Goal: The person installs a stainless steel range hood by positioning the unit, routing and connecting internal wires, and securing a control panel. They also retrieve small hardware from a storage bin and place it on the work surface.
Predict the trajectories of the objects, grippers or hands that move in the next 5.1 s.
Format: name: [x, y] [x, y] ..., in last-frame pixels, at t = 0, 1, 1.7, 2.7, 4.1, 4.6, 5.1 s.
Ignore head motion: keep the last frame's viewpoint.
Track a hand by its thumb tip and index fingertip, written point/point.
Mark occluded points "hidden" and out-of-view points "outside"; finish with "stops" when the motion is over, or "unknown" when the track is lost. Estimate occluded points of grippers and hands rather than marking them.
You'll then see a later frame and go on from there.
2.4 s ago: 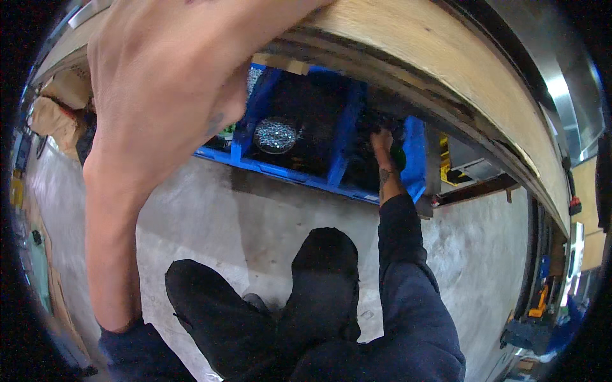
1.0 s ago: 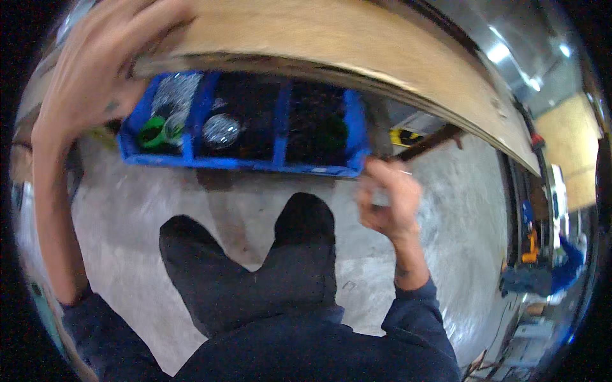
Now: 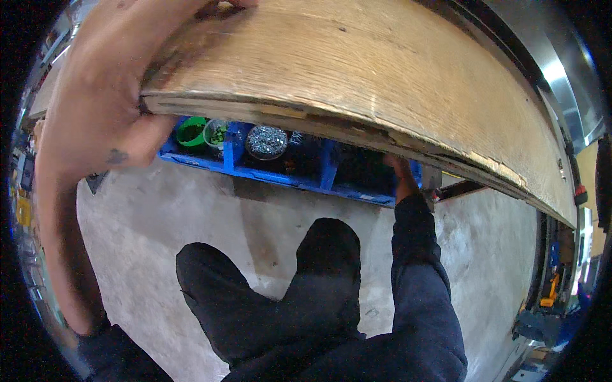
bunch of small white tubes: hidden hidden hidden hidden [304, 118] [390, 261] [560, 161]
small metal fasteners: hidden [390, 152] [550, 166] hidden [564, 180] stops
left hand: [187, 102]/[208, 14] [205, 105]/[206, 2] [168, 69]/[207, 8] [196, 74]/outside [189, 75]/[235, 11] [170, 83]/[202, 12] [156, 78]/[196, 9]
right hand: [383, 153]/[384, 147] [385, 150]/[386, 150] [563, 176]/[563, 172] [297, 126]/[298, 120] [308, 121]/[305, 118] [404, 265]/[393, 253] [567, 170]/[563, 161]

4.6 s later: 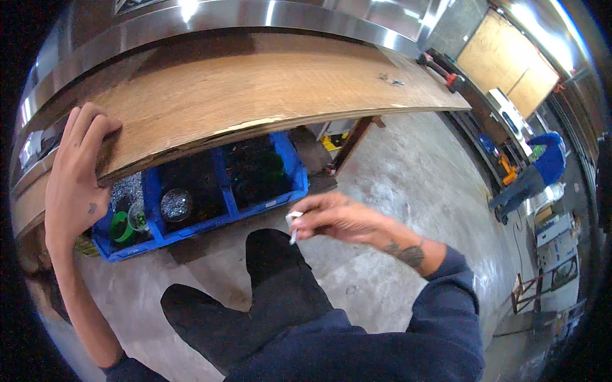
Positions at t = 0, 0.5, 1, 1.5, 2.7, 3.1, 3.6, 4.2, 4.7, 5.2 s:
bunch of small white tubes: [293, 226] [381, 75] [369, 83] [366, 80] [372, 80] stops
left hand: [102, 176]/[105, 130] [93, 176]/[103, 130] [96, 180]/[102, 136] [95, 181]/[103, 136] [94, 176]/[103, 131] [96, 178]/[105, 132] [95, 170]/[103, 128] [112, 165]/[108, 133] [111, 170]/[113, 132] [116, 175]/[116, 121]
right hand: [297, 220]/[288, 219] [389, 76]/[385, 72] [379, 75]/[378, 70] [375, 65]/[371, 59] [372, 73]/[365, 65] [393, 94]/[387, 87] [385, 60]/[394, 60] [205, 206]/[207, 201] [187, 204]/[185, 202] [181, 233]/[178, 229]

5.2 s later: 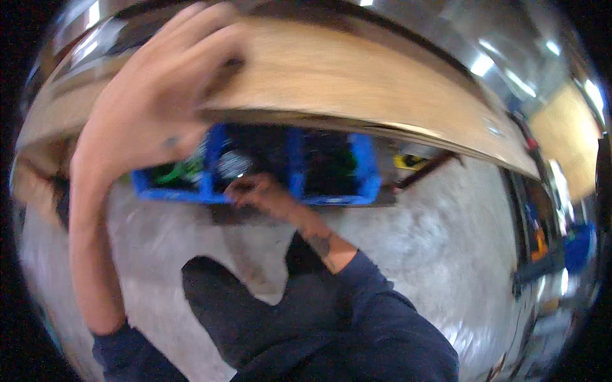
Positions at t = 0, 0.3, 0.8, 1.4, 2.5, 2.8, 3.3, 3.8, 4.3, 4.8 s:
blue and white module with black wire: [100, 38] [100, 38] [100, 38] [100, 38] [100, 38] [100, 38] [100, 38] [100, 38] [100, 38] [76, 60]
small silver screws: [238, 179] [317, 162] [496, 135] [494, 135] [495, 125] stops
left hand: [203, 114]/[227, 50] [180, 106]/[215, 56] [167, 108]/[202, 58] [166, 110]/[200, 62] [188, 137]/[202, 95] unknown
right hand: [234, 199]/[230, 194] [496, 143]/[495, 136] [495, 135]/[492, 125] [492, 138]/[492, 130] [508, 162]/[511, 157] [490, 164]/[495, 158] [427, 323]/[432, 289] [432, 326]/[436, 303] [365, 212]/[358, 209] [96, 124]/[116, 92]

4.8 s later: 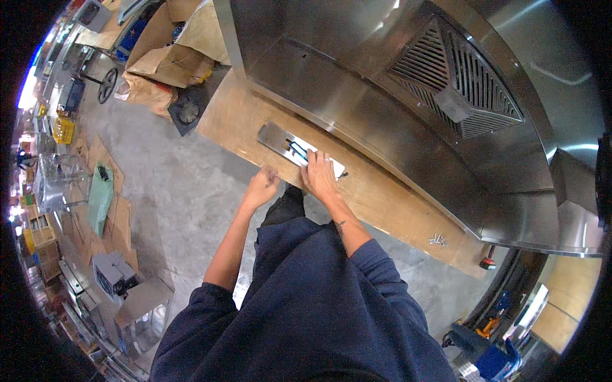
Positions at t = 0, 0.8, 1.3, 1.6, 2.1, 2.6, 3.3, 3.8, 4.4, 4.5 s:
slotted stainless steel plate: [297, 152] [307, 150] [291, 159] [290, 171] [342, 259] [373, 301] [380, 301] [373, 296] [374, 317] [375, 316]
blue and white module with black wire: [300, 151] [366, 204] [352, 206] [359, 225] [383, 304] [381, 353] [374, 347] [364, 349] [381, 339] [384, 339]
left hand: [277, 177]/[273, 172] [307, 135]/[267, 130] [303, 160]/[274, 139] [297, 164]/[288, 158] [328, 239]/[358, 226] [385, 275]/[386, 289] [394, 280]/[391, 289] [385, 277]/[384, 278] [385, 304]/[392, 289] [385, 305]/[394, 289]
right hand: [301, 167]/[311, 150] [359, 213]/[366, 205] [362, 221]/[361, 205] [356, 229]/[365, 221] [376, 300]/[390, 283] [373, 345]/[386, 331] [368, 336]/[381, 326] [359, 337]/[371, 330] [370, 326]/[381, 323] [375, 324]/[385, 323]

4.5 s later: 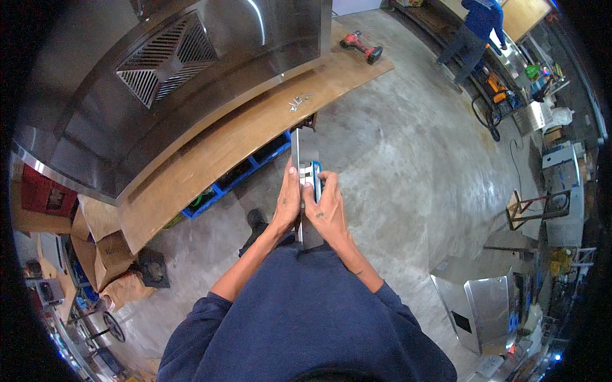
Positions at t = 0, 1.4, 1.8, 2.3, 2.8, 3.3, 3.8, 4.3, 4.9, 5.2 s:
slotted stainless steel plate: [304, 186] [330, 270] [329, 302] [305, 331] [308, 325] [317, 281] [334, 194] [330, 136] [299, 153] [278, 180]
blue and white module with black wire: [313, 182] [334, 269] [327, 302] [304, 332] [307, 326] [305, 284] [328, 200] [327, 142] [302, 156] [281, 180]
left hand: [290, 170]/[295, 158] [343, 272]/[350, 268] [334, 306]/[352, 290] [311, 338]/[328, 315] [314, 329]/[332, 306] [315, 281]/[335, 263] [325, 197]/[338, 182] [322, 140]/[321, 131] [299, 160]/[284, 158] [279, 185]/[264, 185]
right hand: [310, 190]/[323, 178] [341, 280]/[339, 270] [312, 307]/[335, 317] [269, 326]/[308, 341] [276, 329]/[315, 339] [322, 292]/[336, 282] [335, 197]/[349, 192] [329, 135]/[336, 130] [303, 155]/[299, 152] [281, 177]/[276, 171]

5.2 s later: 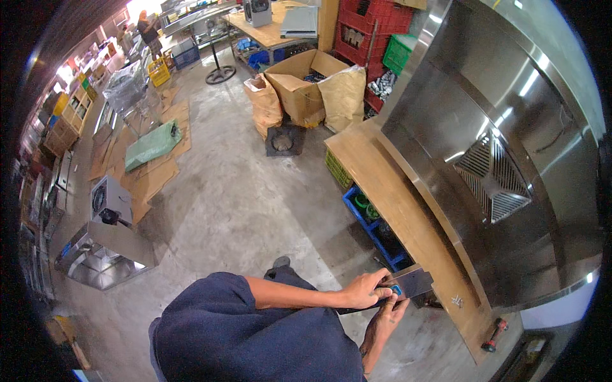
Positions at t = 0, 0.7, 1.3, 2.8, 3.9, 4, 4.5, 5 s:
slotted stainless steel plate: [392, 289] [328, 233] [317, 224] [308, 223] [312, 226] stops
blue and white module with black wire: [392, 291] [327, 237] [316, 227] [302, 230] [309, 232] stops
left hand: [389, 290]/[387, 278] [326, 233]/[326, 226] [313, 224]/[315, 216] [308, 218]/[306, 213] [295, 240]/[296, 229] stops
right hand: [396, 293]/[397, 286] [335, 233]/[334, 234] [318, 228]/[325, 222] [312, 218]/[315, 216] [302, 244]/[303, 245] stops

